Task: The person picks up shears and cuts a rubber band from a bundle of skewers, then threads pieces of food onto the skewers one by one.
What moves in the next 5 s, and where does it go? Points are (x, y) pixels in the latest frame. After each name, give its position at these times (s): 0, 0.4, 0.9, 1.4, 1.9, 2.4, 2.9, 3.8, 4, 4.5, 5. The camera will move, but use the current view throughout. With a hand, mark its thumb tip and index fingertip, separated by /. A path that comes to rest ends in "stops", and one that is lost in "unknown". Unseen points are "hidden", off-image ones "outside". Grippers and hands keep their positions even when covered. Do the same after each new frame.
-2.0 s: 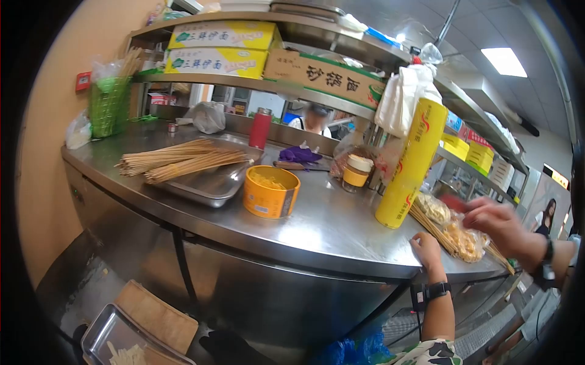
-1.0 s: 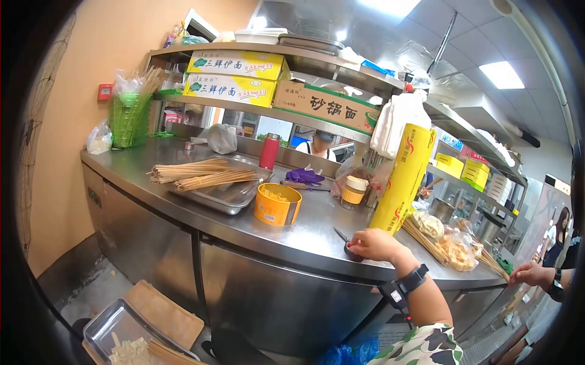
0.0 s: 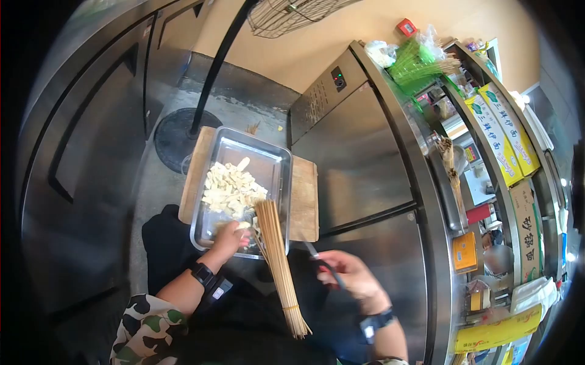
red and black kitchen shears: (322, 265) (262, 252) (257, 253) (251, 254) (250, 255) (254, 248) (245, 253) stops
left hand: (244, 232)/(243, 224) (233, 228)/(240, 222) (234, 228)/(235, 224) (231, 225)/(232, 222) (237, 234)/(238, 221) (245, 240)/(247, 236) (230, 222)/(230, 218) (232, 224)/(233, 221) (234, 227)/(233, 223) stops
right hand: (325, 278)/(320, 258) (261, 265)/(259, 255) (252, 261)/(253, 253) (247, 261)/(249, 253) (246, 263)/(249, 253) (255, 255)/(260, 242) (242, 261)/(245, 249) stops

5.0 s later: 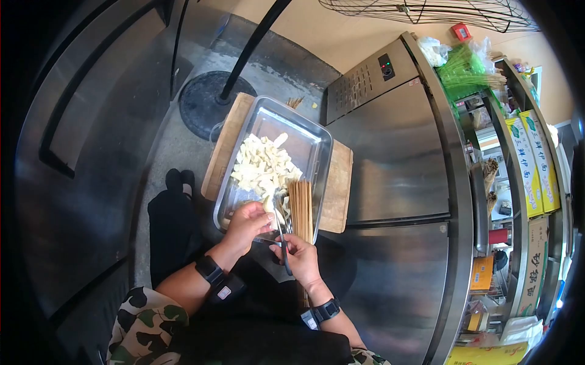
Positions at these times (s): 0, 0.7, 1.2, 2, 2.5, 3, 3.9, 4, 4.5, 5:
red and black kitchen shears: (283, 245) (366, 232) (495, 299) hidden hidden hidden hidden hidden hidden hidden
bundle of bamboo skewers: (303, 228) (303, 228) (303, 228) (303, 228) (312, 257) (315, 250) (315, 243) (313, 244) (319, 246) (320, 255)
pale food piece: (271, 214) (254, 208) (261, 212) (274, 218) (264, 214) (275, 207) (280, 210) (279, 212) (290, 214) (295, 216)
left hand: (271, 215)/(270, 213) (255, 211)/(254, 207) (259, 215)/(259, 212) (270, 213)/(270, 213) (266, 205)/(266, 202) (279, 212)/(279, 213) (288, 217)/(286, 215) (288, 216)/(287, 215) (297, 215)/(298, 213) (301, 219)/(303, 215)
right hand: (273, 248)/(278, 241) (367, 239)/(368, 227) (494, 298)/(501, 293) (356, 243)/(363, 229) (299, 231)/(320, 210) (304, 231)/(318, 212) (306, 227)/(299, 218) (304, 227)/(299, 216) (314, 222)/(322, 209) (311, 219)/(312, 214)

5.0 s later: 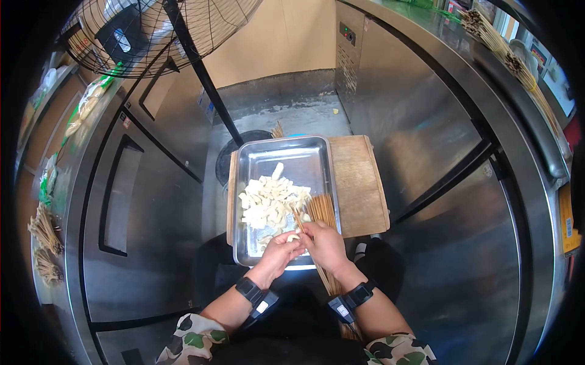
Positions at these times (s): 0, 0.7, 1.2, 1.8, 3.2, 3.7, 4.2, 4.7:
pale food piece: (292, 237) (273, 223) (271, 213) (273, 215) (287, 231) (283, 226) stops
left hand: (299, 238)/(304, 233) (267, 214)/(275, 212) (273, 212)/(275, 207) (280, 215)/(283, 207) (283, 227)/(287, 224) (275, 220)/(278, 215) stops
right hand: (305, 235)/(307, 229) (296, 242)/(293, 238) (294, 245)/(290, 241) (293, 244)/(290, 240) (295, 247)/(289, 245) stops

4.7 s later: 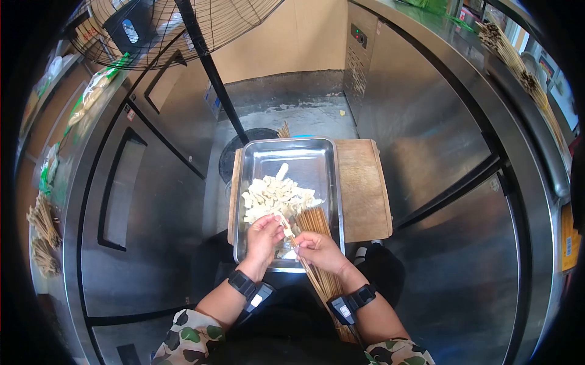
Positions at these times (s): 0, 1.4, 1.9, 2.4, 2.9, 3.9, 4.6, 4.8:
pale food piece: (286, 227) (294, 237) hidden hidden hidden hidden hidden hidden
left hand: (278, 217)/(279, 217) (290, 233)/(291, 233) (293, 240)/(292, 240) (297, 240)/(286, 234) (297, 244)/(296, 238) (299, 245)/(299, 232) (296, 241)/(273, 222) (289, 235)/(282, 218)
right hand: (296, 250)/(295, 249) (299, 257)/(301, 260) (308, 244)/(313, 241) (313, 243)/(329, 216) (315, 240)/(332, 217) (308, 255)/(306, 236) (313, 249)/(314, 232) (312, 250)/(311, 234)

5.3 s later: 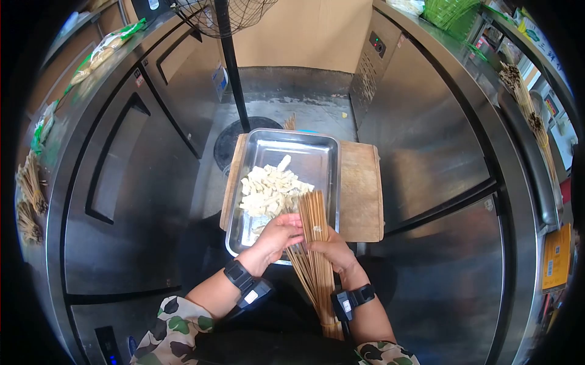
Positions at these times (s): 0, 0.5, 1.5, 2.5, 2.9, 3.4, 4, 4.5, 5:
bundle of bamboo skewers: (319, 262) (322, 262) (326, 262) (326, 260) (328, 260) (326, 259) (336, 264) stops
left hand: (298, 228)/(301, 216) (302, 236)/(306, 218) (290, 234)/(289, 218) (306, 219)/(300, 211) (304, 213)/(303, 208) (302, 217)/(301, 206) (300, 222)/(302, 211) (331, 257)/(335, 251) (326, 255)/(328, 247)
right hand: (308, 246)/(307, 227) (311, 243)/(310, 226) (317, 240)/(314, 233) (318, 238)/(314, 228) (318, 236)/(317, 229) (316, 236)/(313, 225) (333, 238)/(326, 227) (343, 239)/(332, 226) (333, 236)/(327, 227)

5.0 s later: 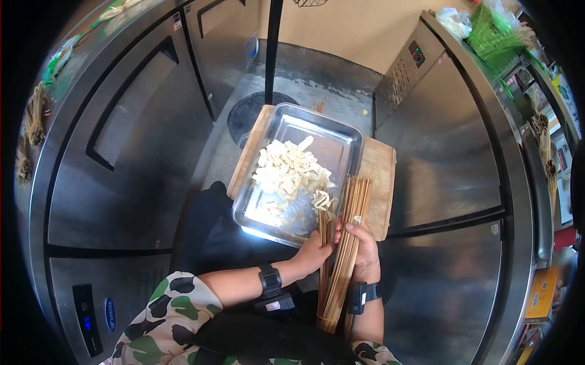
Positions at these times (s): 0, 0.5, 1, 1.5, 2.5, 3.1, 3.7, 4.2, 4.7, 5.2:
bundle of bamboo skewers: (344, 255) (345, 254) (343, 255) (334, 256) (327, 259) (326, 264) (334, 244) (314, 241) (323, 263) (328, 262)
left hand: (334, 244)/(337, 236) (327, 239)/(332, 242) (321, 243)/(321, 248) (320, 236)/(322, 233) (323, 257)/(334, 263) (321, 265)/(327, 273) (327, 251)/(325, 242) (318, 211)/(316, 207) (311, 208)/(310, 207) (308, 209)/(309, 202)
right hand: (350, 225)/(344, 216) (348, 225)/(345, 217) (346, 225)/(343, 218) (327, 229)/(327, 219) (312, 230)/(310, 220) (319, 216)/(309, 218) (323, 228)/(323, 218) (303, 221)/(303, 205) (317, 226)/(314, 214) (316, 225)/(316, 217)

